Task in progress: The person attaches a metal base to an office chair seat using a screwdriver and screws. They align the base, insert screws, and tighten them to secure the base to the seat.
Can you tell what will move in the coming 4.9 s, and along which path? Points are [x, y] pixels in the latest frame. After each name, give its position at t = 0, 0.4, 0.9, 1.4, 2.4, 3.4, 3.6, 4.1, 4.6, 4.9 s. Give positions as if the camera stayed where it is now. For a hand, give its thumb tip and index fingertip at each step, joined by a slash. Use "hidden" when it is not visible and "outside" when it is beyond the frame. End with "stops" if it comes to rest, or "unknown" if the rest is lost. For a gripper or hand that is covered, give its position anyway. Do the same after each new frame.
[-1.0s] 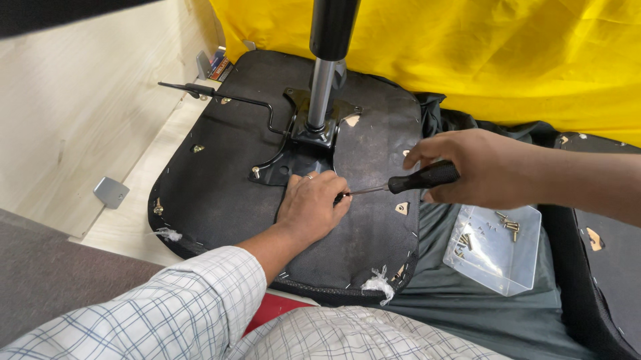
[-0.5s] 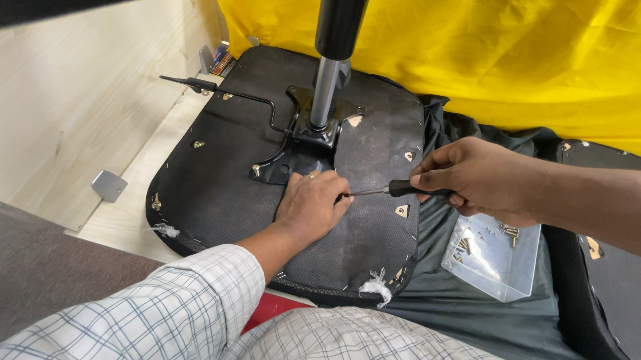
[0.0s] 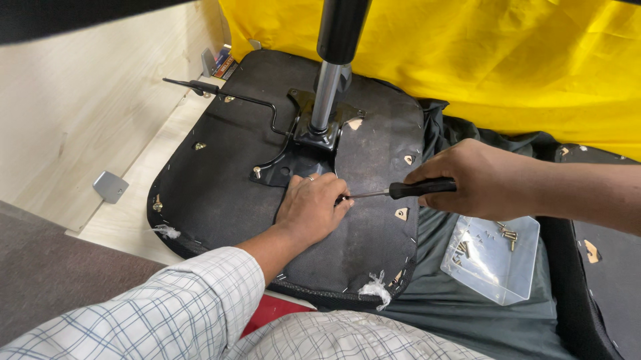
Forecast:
right hand: [425, 205]/[406, 181] [417, 186]/[413, 169] [411, 182]/[410, 187] [431, 206]/[410, 182] [414, 182]/[415, 188] [424, 203]/[410, 179] [414, 194]/[414, 181] [417, 202]/[403, 171] [417, 190]/[414, 167] [415, 198]/[419, 186]

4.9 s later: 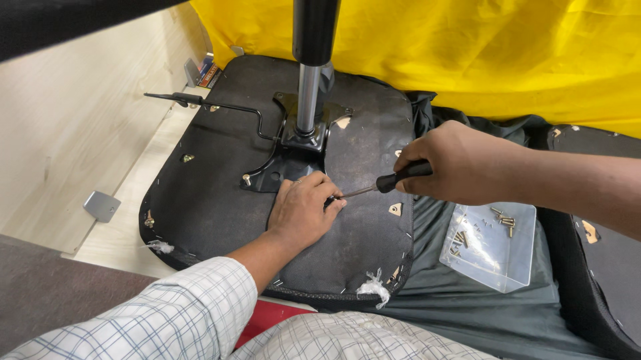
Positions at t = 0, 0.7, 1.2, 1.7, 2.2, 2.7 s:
right hand: [404, 191]/[409, 178] [403, 189]/[412, 186] [408, 201]/[399, 182] [415, 197]/[397, 170] [403, 177]/[407, 166] [406, 184]/[408, 183]

